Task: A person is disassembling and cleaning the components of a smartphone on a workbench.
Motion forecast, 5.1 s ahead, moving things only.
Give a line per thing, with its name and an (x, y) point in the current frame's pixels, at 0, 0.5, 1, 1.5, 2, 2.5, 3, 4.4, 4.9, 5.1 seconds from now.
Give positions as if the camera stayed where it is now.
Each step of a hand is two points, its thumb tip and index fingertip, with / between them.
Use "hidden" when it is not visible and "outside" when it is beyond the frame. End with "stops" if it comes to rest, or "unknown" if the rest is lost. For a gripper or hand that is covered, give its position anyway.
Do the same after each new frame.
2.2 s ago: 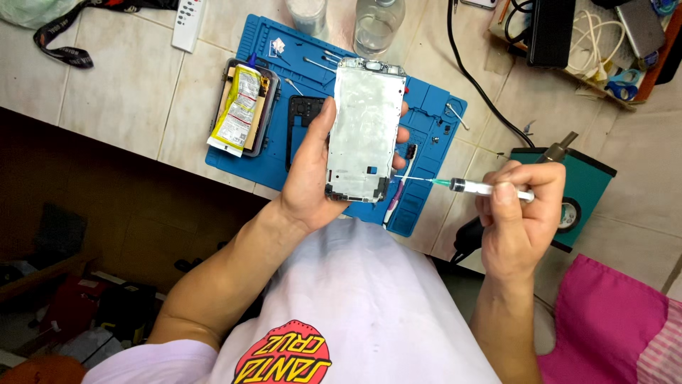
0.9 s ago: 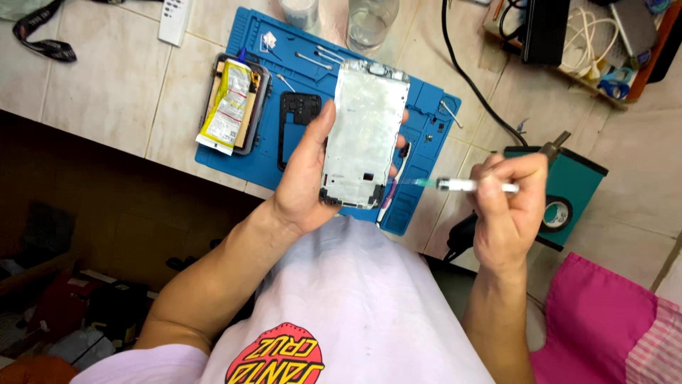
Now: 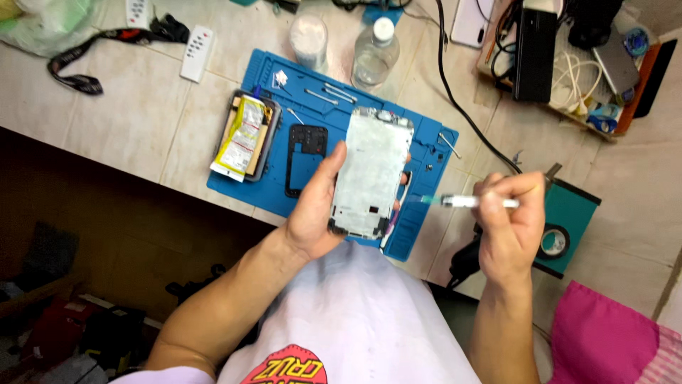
silver smartphone mid-frame: (371, 174) (369, 176) (373, 180) (372, 182) (370, 184) (371, 183) (372, 179) (370, 174) (341, 163) (338, 160)
syringe with green needle hub: (467, 202) (466, 193) (485, 174) (487, 170) (492, 159) (495, 154) (484, 168) (465, 201) (418, 200) (398, 207)
left hand: (341, 143)/(403, 156) (339, 144)/(403, 156) (344, 150)/(402, 161) (344, 149)/(404, 161) (344, 143)/(401, 169) (344, 144)/(399, 168) (345, 141)/(399, 163) (349, 139)/(392, 155) (351, 163)/(359, 145) (346, 168)/(352, 143)
right hand: (489, 195)/(496, 199) (486, 189)/(492, 191) (505, 175)/(513, 179) (509, 172)/(516, 177) (512, 158)/(517, 160) (518, 153)/(523, 153) (506, 161)/(510, 162) (480, 198)/(488, 200) (406, 210)/(421, 220) (391, 210)/(406, 217)

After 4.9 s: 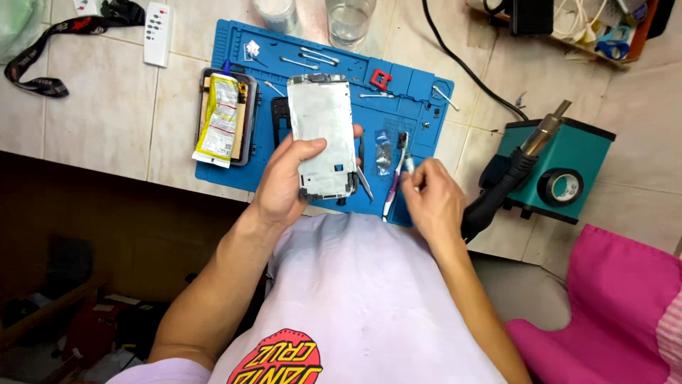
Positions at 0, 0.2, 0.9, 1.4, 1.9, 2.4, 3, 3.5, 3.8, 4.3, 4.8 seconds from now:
silver smartphone mid-frame: (323, 137) (319, 134) (327, 136) (302, 132) (301, 127) (302, 115) (301, 114) (300, 116) (300, 123) (295, 124) (299, 134)
syringe with green needle hub: (409, 165) (389, 175) (379, 181) (371, 174) (388, 179) (393, 169) (407, 143) (349, 140) stops
pink and white toothbrush: (395, 177) (395, 177) (395, 177) (350, 165) (370, 158) (397, 138) (410, 128) (366, 135) (273, 147) (285, 141) (326, 121)
left hand: (332, 136)/(340, 115) (328, 141)/(332, 113) (338, 147)/(341, 114) (311, 150)/(317, 110) (305, 144)/(313, 105) (304, 132)/(312, 96) (304, 131)/(312, 96) (301, 132)/(310, 97) (302, 137)/(313, 102) (298, 146)/(311, 110) (299, 151)/(313, 113)
right hand: (403, 176)/(420, 184) (387, 179)/(403, 184) (382, 196)/(401, 200) (387, 197)/(401, 192) (415, 196)/(431, 189) (429, 170)/(423, 165) (415, 168)/(428, 164) (418, 171)/(395, 183) (369, 186)/(365, 206) (369, 177)/(373, 198) (390, 158)/(385, 174)

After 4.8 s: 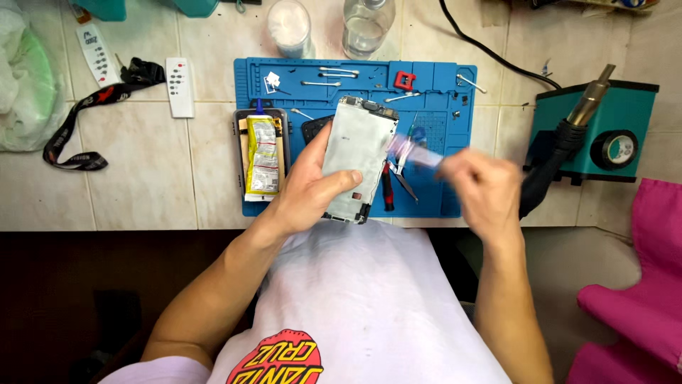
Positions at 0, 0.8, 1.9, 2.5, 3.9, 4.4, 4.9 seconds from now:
silver smartphone mid-frame: (358, 160) (335, 136) (360, 156) (356, 167) (366, 164) (360, 174) (360, 173)
pink and white toothbrush: (428, 158) (440, 155) (430, 132) stops
flat metal scraper tool: (406, 186) (406, 186) (440, 163) (406, 133) (419, 136) (408, 146) (410, 137)
left hand: (362, 177)/(366, 137) (349, 148)/(343, 116) (374, 161)/(373, 143) (372, 165)/(369, 127) (381, 161)/(379, 131) (376, 174)/(372, 140) (377, 172)/(372, 138)
right hand: (443, 161)/(440, 177) (436, 168)/(448, 172) (439, 161)/(433, 158) (405, 134)/(400, 128) (416, 138)/(417, 133) (405, 144)/(402, 142) (409, 138)/(408, 134)

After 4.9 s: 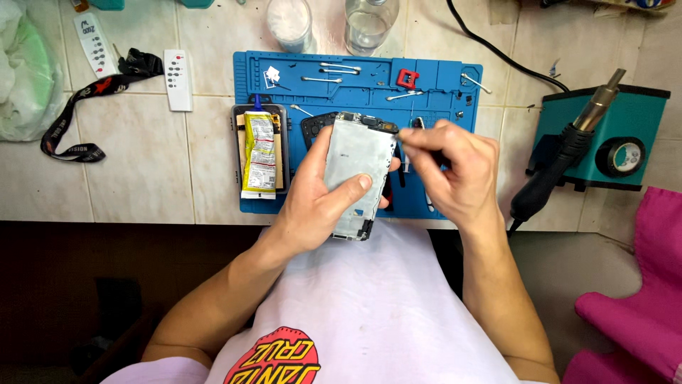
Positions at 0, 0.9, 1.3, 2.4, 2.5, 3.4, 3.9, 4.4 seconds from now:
silver smartphone mid-frame: (357, 176) (354, 167) (353, 166) (354, 161) (355, 165) (361, 168) (354, 162) (354, 160)
flat metal scraper tool: (410, 140) (395, 158) (395, 166) (409, 171) (419, 169) (399, 174) (381, 200) (387, 202)
left hand: (374, 176)/(371, 140) (368, 168)/(360, 134) (368, 167)/(362, 128) (369, 160)/(362, 125) (372, 163)/(365, 126) (377, 166)/(372, 129) (368, 161)/(362, 121) (370, 159)/(361, 119)
right hand: (409, 141)/(408, 137) (395, 157)/(393, 156) (391, 167)/(392, 168) (409, 174)/(403, 178) (420, 171)/(420, 165) (398, 172)/(397, 170) (378, 198)/(380, 197) (382, 202)/(384, 199)

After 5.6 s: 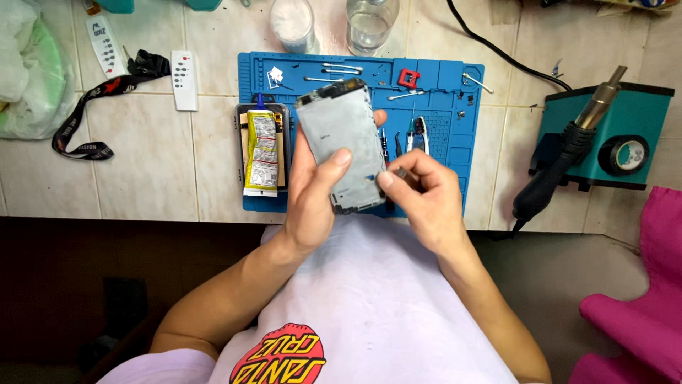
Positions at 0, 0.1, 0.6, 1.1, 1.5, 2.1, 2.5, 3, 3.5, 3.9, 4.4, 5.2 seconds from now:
silver smartphone mid-frame: (344, 145) (342, 142) (353, 178) (357, 176) (358, 180) (356, 180) (358, 173) (356, 174) (360, 177) (367, 182) (363, 179) (363, 177)
flat metal scraper tool: (404, 175) (408, 170) (422, 160) (428, 161) (429, 169) (427, 170) (430, 164) (422, 173) (408, 167) (402, 167) (414, 167) (420, 172)
left hand: (347, 152)/(344, 104) (333, 148)/(359, 111) (363, 173)/(371, 154) (364, 169)/(372, 146) (367, 175)/(375, 153) (365, 174)/(372, 152) (360, 166)/(366, 141) (363, 167)/(368, 142) (371, 171)/(376, 143) (381, 177)/(392, 142) (373, 176)/(382, 139) (374, 174)/(383, 141)
right hand: (381, 175)/(389, 181) (384, 169)/(387, 178) (397, 164)/(400, 175) (397, 163)/(404, 176) (403, 167)/(404, 173) (404, 159)/(412, 163) (430, 167)/(436, 159) (417, 176)/(420, 167) (410, 166)/(414, 170) (404, 167)/(408, 171) (414, 168)/(422, 173) (419, 172)/(426, 177)

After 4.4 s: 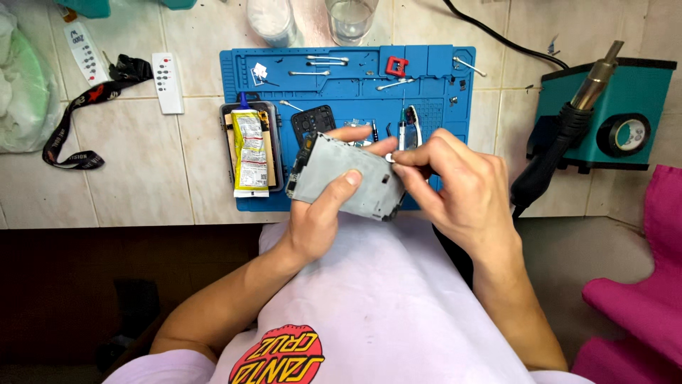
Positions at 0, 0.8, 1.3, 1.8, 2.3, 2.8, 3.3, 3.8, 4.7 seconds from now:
flat metal scraper tool: (401, 161) (408, 165) (400, 166) (432, 157) (409, 167) (403, 166) (393, 164) (405, 164) (384, 162)
left hand: (355, 174)/(365, 133) (356, 172)/(365, 136) (359, 174)/(367, 140) (352, 168)/(357, 136) (348, 164)/(355, 131) (345, 167)/(351, 137) (357, 173)/(366, 140) (354, 169)/(361, 136) (361, 176)/(370, 142)
right hand: (400, 162)/(409, 166) (407, 166)/(413, 170) (403, 164)/(409, 172) (424, 159)/(428, 153) (409, 169)/(409, 161) (407, 170)/(407, 165) (400, 166)/(398, 166) (413, 168)/(410, 165) (395, 164)/(392, 167)

